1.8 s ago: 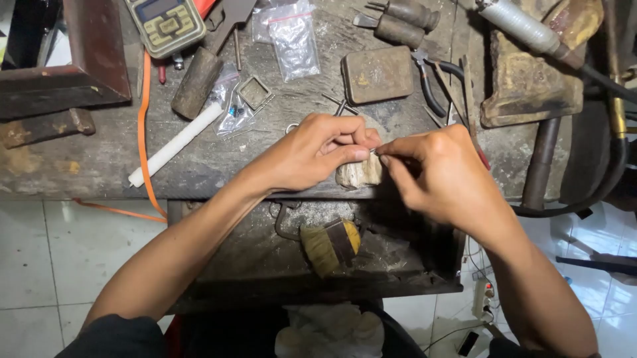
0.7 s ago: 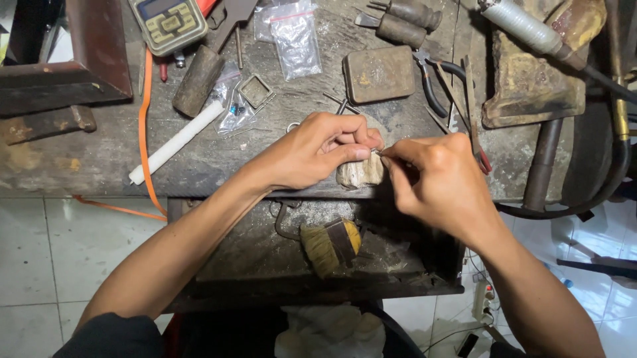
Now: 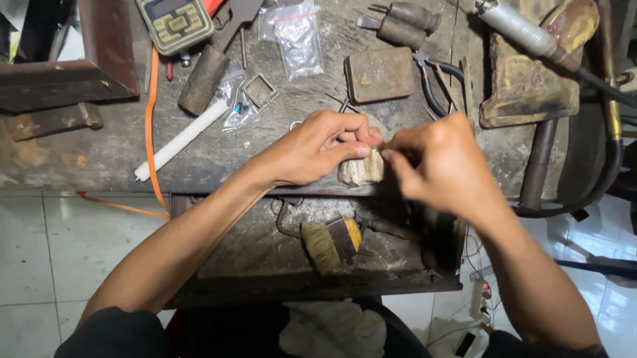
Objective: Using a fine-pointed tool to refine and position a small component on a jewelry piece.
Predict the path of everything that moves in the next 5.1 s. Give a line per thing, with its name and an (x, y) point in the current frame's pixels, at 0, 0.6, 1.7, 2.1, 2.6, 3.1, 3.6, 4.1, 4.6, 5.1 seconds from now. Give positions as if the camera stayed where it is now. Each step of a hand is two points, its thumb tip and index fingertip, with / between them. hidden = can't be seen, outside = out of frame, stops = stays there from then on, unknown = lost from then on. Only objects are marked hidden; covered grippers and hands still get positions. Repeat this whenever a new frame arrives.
right hand: (390, 162)/(392, 167) (393, 164)/(393, 173) (387, 165)/(390, 171) (386, 163)/(391, 165) (394, 162)/(383, 158) (391, 158)/(380, 153) (390, 159)/(382, 158) (392, 160)/(392, 171) (388, 159)/(389, 164) (385, 158)/(388, 161)

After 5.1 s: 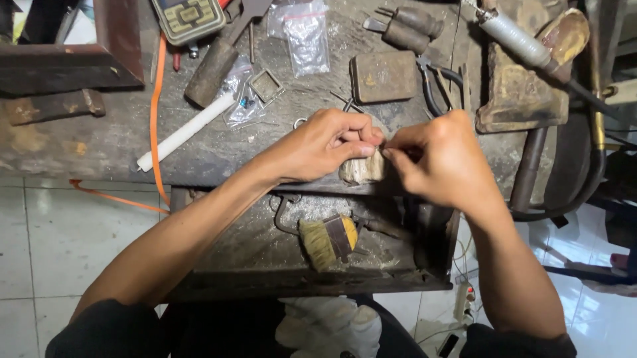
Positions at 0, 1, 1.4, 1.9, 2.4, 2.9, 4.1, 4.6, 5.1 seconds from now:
fine-pointed hand tool: (406, 152) (402, 164) (406, 157) (408, 165) (407, 164) (406, 164) (405, 157) (409, 156) (404, 159)
right hand: (389, 159)/(392, 161) (396, 166)/(394, 175) (392, 165)/(393, 166) (393, 161)/(384, 158) (393, 160)/(384, 157) (392, 161)/(388, 163) (389, 162)/(389, 164) stops

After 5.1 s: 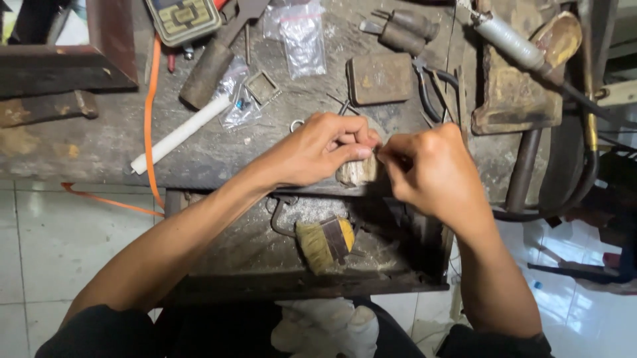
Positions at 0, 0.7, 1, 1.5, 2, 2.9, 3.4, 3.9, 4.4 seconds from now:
right hand: (387, 161)/(388, 166) (390, 162)/(379, 156) (390, 161)/(379, 157) (390, 160)/(379, 156) (389, 160)/(378, 156) (383, 163)/(384, 167) (386, 164)/(391, 172) (387, 160)/(392, 167) (391, 161)/(379, 159)

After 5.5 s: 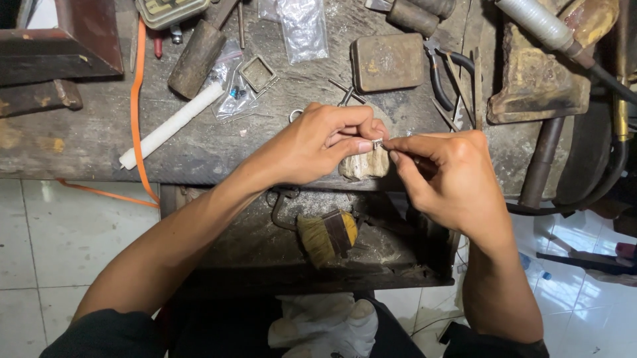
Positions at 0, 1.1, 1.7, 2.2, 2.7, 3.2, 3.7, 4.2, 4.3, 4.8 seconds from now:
right hand: (399, 155)/(386, 152) (399, 152)/(384, 156) (396, 145)/(394, 162) (395, 146)/(395, 164) (396, 152)/(385, 158) (394, 151)/(399, 154) (396, 154)/(388, 149) (395, 153)/(387, 145) (396, 154)/(388, 145) (395, 157)/(390, 152)

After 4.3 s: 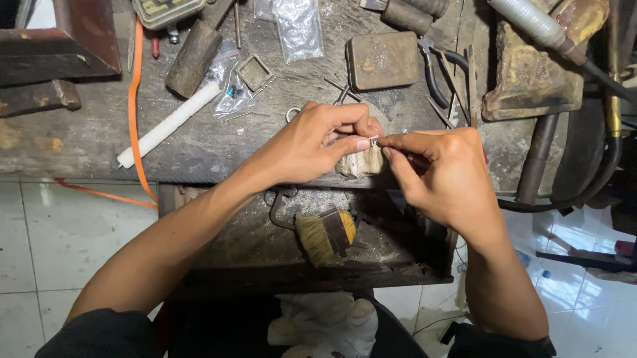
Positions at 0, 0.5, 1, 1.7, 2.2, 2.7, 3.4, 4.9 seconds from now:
fine-pointed hand tool: (409, 156) (403, 154) (392, 159) (393, 154) (398, 150) (402, 152) (408, 155) (407, 159)
left hand: (366, 142)/(359, 147) (366, 142)/(361, 148) (364, 142)/(358, 150) (360, 142)/(358, 151) (365, 143)/(364, 147) (363, 140)/(362, 145) (371, 140)/(375, 137) (371, 130)/(380, 132)
right hand: (390, 150)/(382, 142) (389, 154)/(385, 149) (391, 154)/(403, 172) (392, 152)/(399, 167) (392, 156)/(401, 168) (392, 168)/(396, 178) (394, 153)/(384, 150) (390, 149)/(381, 146)

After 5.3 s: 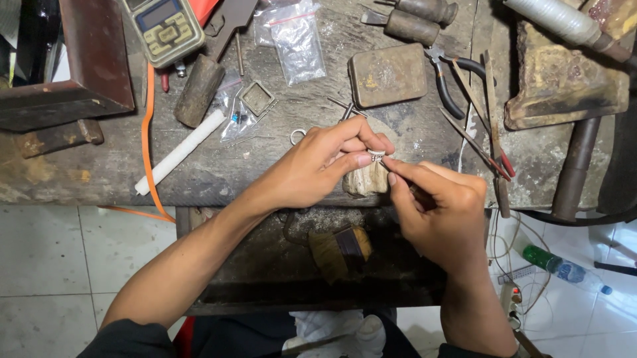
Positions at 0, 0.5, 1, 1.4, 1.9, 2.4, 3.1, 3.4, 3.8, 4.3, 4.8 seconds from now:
fine-pointed hand tool: (410, 184) (410, 183) (412, 181) (421, 179) (416, 182) (419, 185) (420, 176) (417, 173) (417, 173) (413, 173) (410, 174)
left hand: (371, 156)/(381, 152) (370, 157)/(380, 153) (370, 157)/(379, 150) (368, 156)/(377, 152) (368, 151)/(387, 150) (369, 155)/(388, 150) (371, 160)/(380, 160) (369, 161)/(373, 164) stops
right hand: (393, 171)/(385, 169) (397, 170)/(384, 168) (396, 167)/(383, 162) (407, 166)/(395, 161) (400, 169)/(387, 166) (404, 169)/(386, 166) (406, 172)/(391, 167) (403, 170)/(387, 165) (402, 170)/(389, 166) (397, 171)/(395, 174) (397, 174)/(395, 181)

